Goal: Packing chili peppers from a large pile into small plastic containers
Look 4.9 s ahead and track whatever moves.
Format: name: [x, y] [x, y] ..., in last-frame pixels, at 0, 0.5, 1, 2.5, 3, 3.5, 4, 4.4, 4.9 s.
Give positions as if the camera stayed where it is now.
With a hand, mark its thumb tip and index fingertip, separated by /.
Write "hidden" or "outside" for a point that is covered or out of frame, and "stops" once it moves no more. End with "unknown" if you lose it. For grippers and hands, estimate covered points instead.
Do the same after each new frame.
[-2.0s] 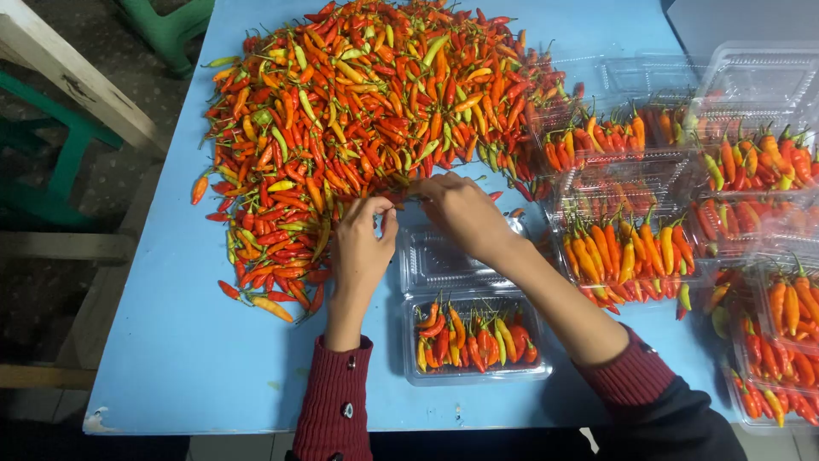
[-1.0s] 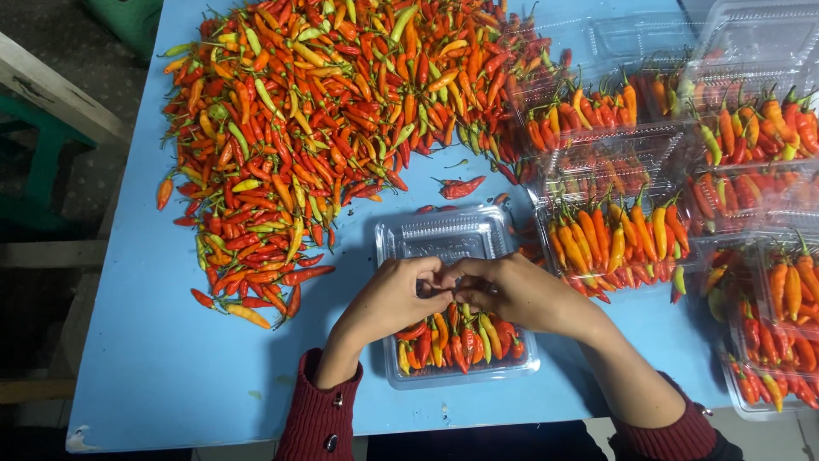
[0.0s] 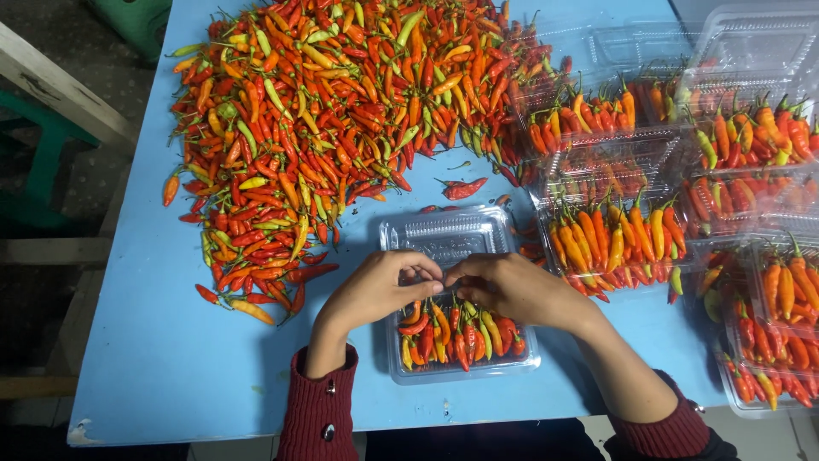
short red chili pepper: hidden hidden hidden [471, 291] [492, 306] [486, 317] stops
yellow-green chili pepper: hidden hidden hidden [484, 295] [506, 306] [503, 305] [506, 325] stops
left hand: [440, 288]/[443, 283] [386, 229]/[387, 228] [364, 203]/[370, 195] [463, 282]/[470, 280] [480, 296]/[489, 291] [473, 281]/[477, 277] [390, 232]/[381, 215] [392, 229]/[398, 217] [393, 222]/[393, 213]
right hand: [459, 290]/[449, 285] [426, 249]/[416, 247] [398, 193]/[403, 184] [498, 276]/[493, 266] [493, 295]/[491, 288] [480, 295]/[476, 280] [501, 236]/[486, 211] [502, 227]/[487, 201] [502, 222]/[497, 209]

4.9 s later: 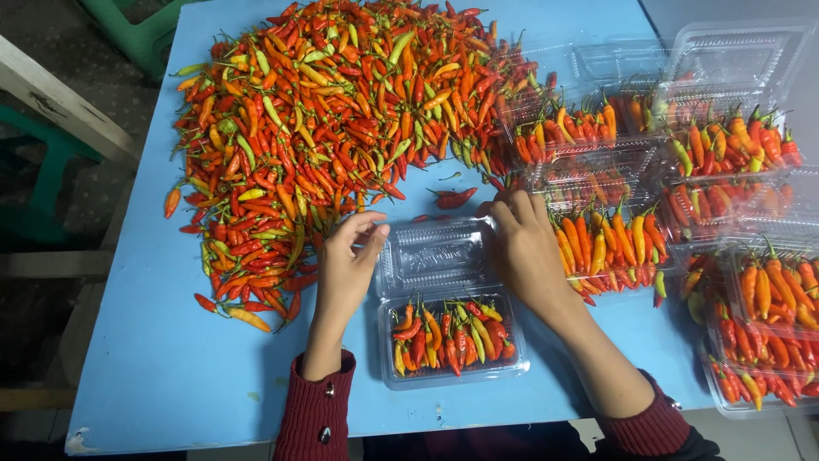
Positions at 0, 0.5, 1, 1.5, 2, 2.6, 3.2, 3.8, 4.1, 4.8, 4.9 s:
clear plastic clamshell container: [447, 302] [443, 306] [444, 317] [439, 328] [441, 332] [438, 341] [561, 142] [563, 156] [564, 157] [575, 153] [577, 152]
left hand: [384, 229]/[385, 221] [369, 254]/[376, 249] [382, 312]/[383, 301] [361, 311]/[368, 300] [369, 326]/[373, 308] [375, 366]/[368, 326] [500, 166]/[483, 139] [502, 164]/[490, 145] [507, 166]/[495, 149] [539, 253]/[516, 203] [548, 260]/[528, 206]
right hand: [490, 228]/[485, 216] [494, 280]/[498, 226] [510, 319]/[506, 298] [503, 310]/[498, 292] [511, 319]/[504, 297] [516, 341]/[509, 296] [662, 140]/[665, 102] [618, 186]/[628, 140] [629, 175]/[634, 139] [653, 171]/[652, 140] [625, 190]/[618, 172]

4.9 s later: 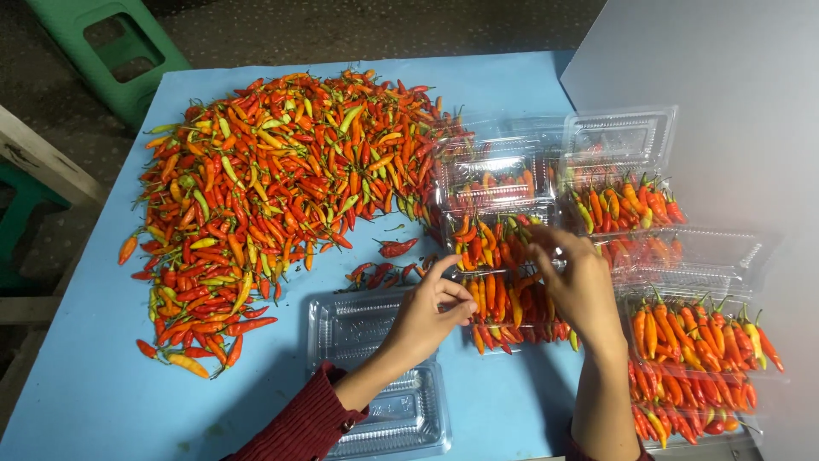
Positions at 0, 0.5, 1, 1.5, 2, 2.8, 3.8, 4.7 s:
clear plastic clamshell container: [377, 369] [377, 369] [377, 369] [377, 369] [377, 369] [377, 369] [377, 369] [342, 312]
small red chili pepper: hidden hidden hidden hidden hidden [294, 293] [380, 398] [377, 349]
small red chili pepper: hidden hidden hidden hidden hidden hidden [402, 394] [378, 347]
left hand: [472, 307]/[457, 258] [453, 326]/[461, 297] [427, 342]/[437, 312] [210, 273]/[214, 254] [293, 263]/[301, 244] [310, 268]/[316, 264] [392, 381]/[393, 381] [377, 332]/[382, 327]
right hand: [532, 246]/[528, 230] [522, 293]/[515, 275] [455, 311]/[450, 303] [423, 321]/[417, 315] [359, 259]/[348, 256] [350, 249]/[354, 237] [417, 382]/[416, 375] [383, 326]/[387, 327]

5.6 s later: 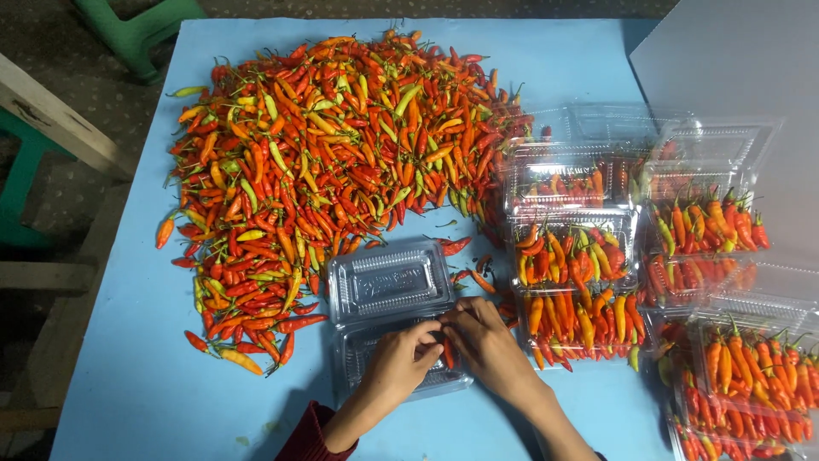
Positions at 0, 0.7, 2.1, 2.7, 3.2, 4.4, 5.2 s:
clear plastic clamshell container: [397, 318] [398, 319] [407, 332] stops
small red chili pepper: [448, 353] [448, 364] [461, 366] stops
small red chili pepper: [452, 353] [452, 364] [465, 365] stops
left hand: [442, 348]/[442, 326] [448, 353]/[448, 340] [323, 248]/[320, 239] [342, 252]/[336, 249] [345, 258]/[340, 259] [334, 245]/[327, 260] [347, 251]/[333, 247]
right hand: [448, 332]/[441, 320] [448, 339]/[442, 318] [402, 295]/[398, 288] [384, 236]/[389, 224] [383, 244]/[390, 238] [373, 241]/[381, 226] [371, 235]/[378, 231]

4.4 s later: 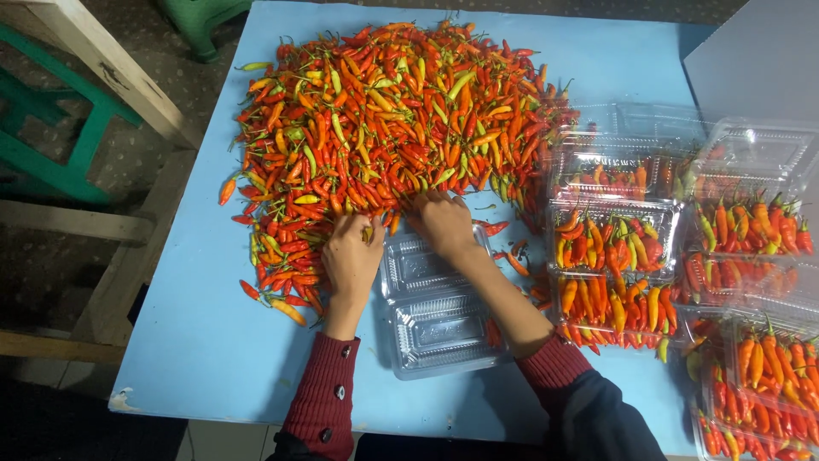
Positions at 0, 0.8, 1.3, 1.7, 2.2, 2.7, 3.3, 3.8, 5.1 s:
glossy red chili pepper: hidden hidden [430, 263] [471, 335] [484, 340] [486, 332] [488, 341] stops
small orange chili pepper: hidden hidden [394, 243] [444, 323] [470, 345] [477, 338] stops
left hand: [377, 219]/[370, 233] [387, 227]/[375, 222] [392, 244]/[391, 232] [444, 313]/[450, 307] [472, 332]/[475, 324] [473, 323]/[477, 319] [484, 332]/[481, 325] [378, 234]/[380, 225] [402, 228]/[400, 217]
right hand: [411, 221]/[419, 208] [409, 217]/[416, 213] [454, 250]/[449, 246] [473, 306]/[478, 316] [482, 318]/[486, 316] [488, 309]/[486, 311] [483, 311]/[478, 309] [479, 305]/[476, 298] [436, 225]/[433, 223]

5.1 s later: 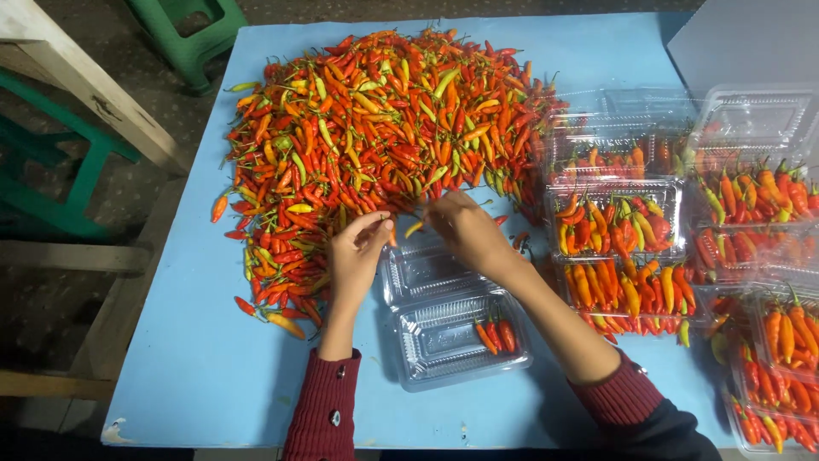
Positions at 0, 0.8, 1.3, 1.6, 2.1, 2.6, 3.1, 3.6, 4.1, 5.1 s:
orange chili pepper: [392, 236] [461, 342] [470, 343] [472, 343] [473, 340] [474, 335] stops
small yellow chili pepper: [413, 229] [475, 335] [477, 338] [478, 341] [489, 341] [485, 335] [484, 336] [479, 334] [479, 334] hidden
left hand: [394, 226]/[392, 216] [460, 326]/[469, 317] [459, 324]/[469, 314] [459, 328]/[469, 317] [462, 325]/[466, 320] [461, 321]/[458, 319] [461, 330]/[459, 323] [458, 323]/[460, 322] [328, 237]/[330, 230] [351, 230]/[344, 220]
right hand: [430, 220]/[426, 219] [477, 316]/[481, 319] [471, 320]/[480, 316] [467, 327]/[478, 321] [468, 323]/[470, 319] [466, 315]/[457, 310] [468, 321]/[460, 318] [482, 297]/[469, 291] [460, 274]/[449, 269] [361, 211]/[361, 199]

